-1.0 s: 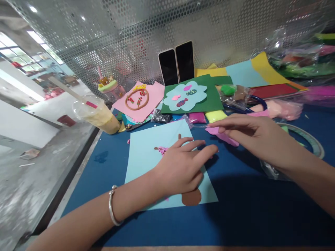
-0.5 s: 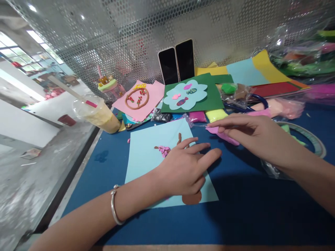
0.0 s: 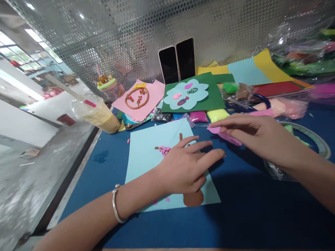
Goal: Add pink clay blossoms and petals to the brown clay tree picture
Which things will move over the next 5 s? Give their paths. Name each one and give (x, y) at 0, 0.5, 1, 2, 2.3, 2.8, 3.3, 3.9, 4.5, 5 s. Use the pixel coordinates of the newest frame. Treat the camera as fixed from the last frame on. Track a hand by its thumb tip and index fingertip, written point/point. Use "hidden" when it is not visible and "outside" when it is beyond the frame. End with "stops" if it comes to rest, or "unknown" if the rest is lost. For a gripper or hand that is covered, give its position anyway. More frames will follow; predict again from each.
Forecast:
small pink clay blossom: hidden hidden hidden (203, 134) (203, 135) (203, 134) (205, 134) (206, 136) (206, 137) (208, 139)
small pink clay petal: hidden hidden hidden (175, 116) (177, 119) (181, 122) (175, 119) (179, 120) stops
left hand: (201, 165)/(221, 156) (210, 153)/(222, 149) (209, 152)/(220, 148) (202, 133)/(177, 122) (201, 134)/(180, 125) (204, 136)/(185, 127) (199, 135)/(177, 125) (202, 135)/(179, 126) (203, 134)/(181, 124) (207, 135)/(183, 124)
right hand: (222, 129)/(209, 127) (225, 127)/(212, 125) (226, 126)/(212, 124) (211, 137)/(202, 135) (205, 142)/(198, 136) (204, 140)/(198, 133) (209, 140)/(204, 136) (206, 144)/(205, 138) (203, 147)/(205, 140) (201, 147)/(207, 145)

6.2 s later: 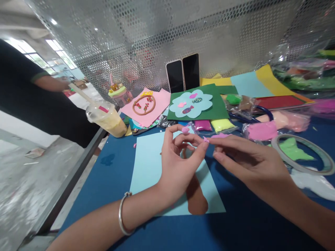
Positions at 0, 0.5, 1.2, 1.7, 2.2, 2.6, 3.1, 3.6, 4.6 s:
small pink clay blossom: (206, 139) (209, 142) (226, 137) (246, 117) (245, 119) (244, 119) (243, 120) (240, 122) (239, 123)
small pink clay petal: (185, 130) (187, 130) (196, 137) (208, 151) (219, 163) (220, 165) stops
left hand: (209, 142)/(186, 134) (211, 145)/(188, 136) (198, 143)/(199, 141) (211, 168)/(223, 160) (215, 171)/(221, 164) (219, 174)/(222, 167) (220, 177)/(230, 175) (211, 165)/(224, 162) (213, 163)/(210, 165)
right hand: (211, 152)/(204, 144) (212, 149)/(208, 145) (225, 140)/(226, 140) (243, 122)/(243, 122) (242, 124)/(243, 121) (242, 124)/(241, 122) (241, 124)/(239, 123) (238, 126)/(237, 125) (239, 126)/(238, 125)

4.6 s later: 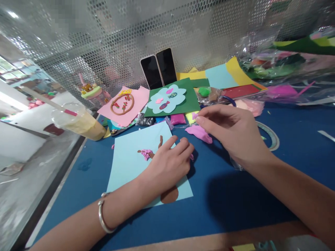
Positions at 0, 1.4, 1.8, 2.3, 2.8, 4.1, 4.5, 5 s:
small pink clay blossom: (195, 116) (195, 116) (195, 116) (195, 117) (194, 117) (194, 115) (194, 118) (197, 124)
left hand: (184, 155)/(183, 158) (183, 157)/(187, 151) (182, 155)/(188, 150) (184, 154)/(186, 152) (182, 156)/(187, 151) (169, 143)/(187, 128) (180, 156)/(188, 118) (183, 160)/(189, 119)
right hand: (195, 119)/(195, 119) (194, 120)/(194, 119) (195, 120)/(193, 118) (194, 120)/(193, 119) (194, 120)/(193, 120) (193, 117)/(194, 118) (193, 122)/(194, 124) (200, 130)/(198, 127)

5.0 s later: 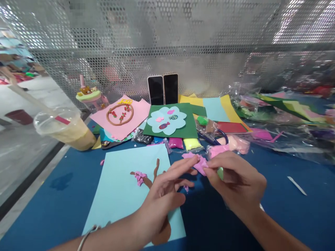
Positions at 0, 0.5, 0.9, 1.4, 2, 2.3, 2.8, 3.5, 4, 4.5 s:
small pink clay blossom: (204, 163) (203, 166) (203, 168) (196, 179) (192, 178) (190, 174) (197, 173) (205, 156) stops
left hand: (188, 203)/(199, 161) (190, 208)/(201, 165) (199, 193)/(203, 171) (198, 182)/(195, 178) (197, 179)/(194, 182) (195, 178)/(193, 174) (196, 188)/(200, 172) (184, 188)/(187, 189) (187, 185)/(186, 187) (187, 197)/(187, 198)
right hand: (204, 168)/(206, 170) (205, 168)/(206, 170) (203, 170)/(202, 168) (196, 176)/(197, 179) (195, 178)/(194, 183) (194, 177)/(192, 177) (198, 172)/(197, 174) (203, 158)/(203, 159) stops

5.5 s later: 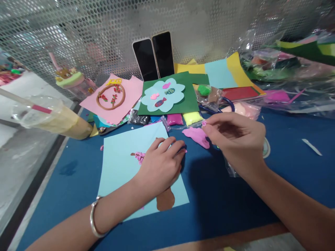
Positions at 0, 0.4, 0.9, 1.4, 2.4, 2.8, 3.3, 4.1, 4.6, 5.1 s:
small pink clay blossom: (204, 123) (202, 124) (201, 125) (200, 125) (200, 125) (195, 129) (187, 138) (192, 134) (193, 135) (195, 139)
left hand: (181, 156)/(185, 152) (182, 156)/(186, 153) (182, 157)/(185, 156) (181, 153)/(184, 152) (185, 149)/(185, 148) (185, 152)/(183, 149) (186, 149)/(181, 150) (182, 139)/(185, 141) (181, 138)/(187, 140) (190, 143)/(183, 149)
right hand: (200, 127)/(203, 126) (199, 127)/(201, 127) (199, 127)/(199, 128) (198, 128)/(199, 129) (198, 128)/(200, 128) (193, 131)/(195, 131) (184, 145)/(188, 144) (189, 137)/(193, 136) (191, 135)/(194, 135) (192, 139)/(196, 140)

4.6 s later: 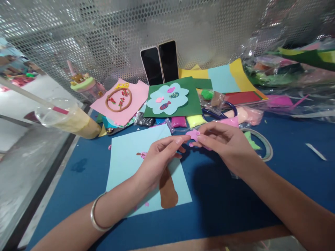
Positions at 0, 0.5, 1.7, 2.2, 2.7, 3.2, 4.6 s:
small pink clay blossom: (197, 136) (199, 139) (191, 142) (190, 139) (190, 139) (191, 141) (166, 159)
left hand: (185, 138)/(191, 140) (194, 143)/(187, 149) (188, 140)/(186, 144) (188, 137)/(188, 140) (191, 142)/(198, 144) (192, 144)/(192, 144) (140, 157)/(141, 155)
right hand: (195, 136)/(198, 136) (196, 139)/(200, 140) (187, 145)/(191, 142) (187, 142)/(188, 137) (188, 142)/(191, 139) (188, 142)/(193, 141) (165, 162)/(168, 160)

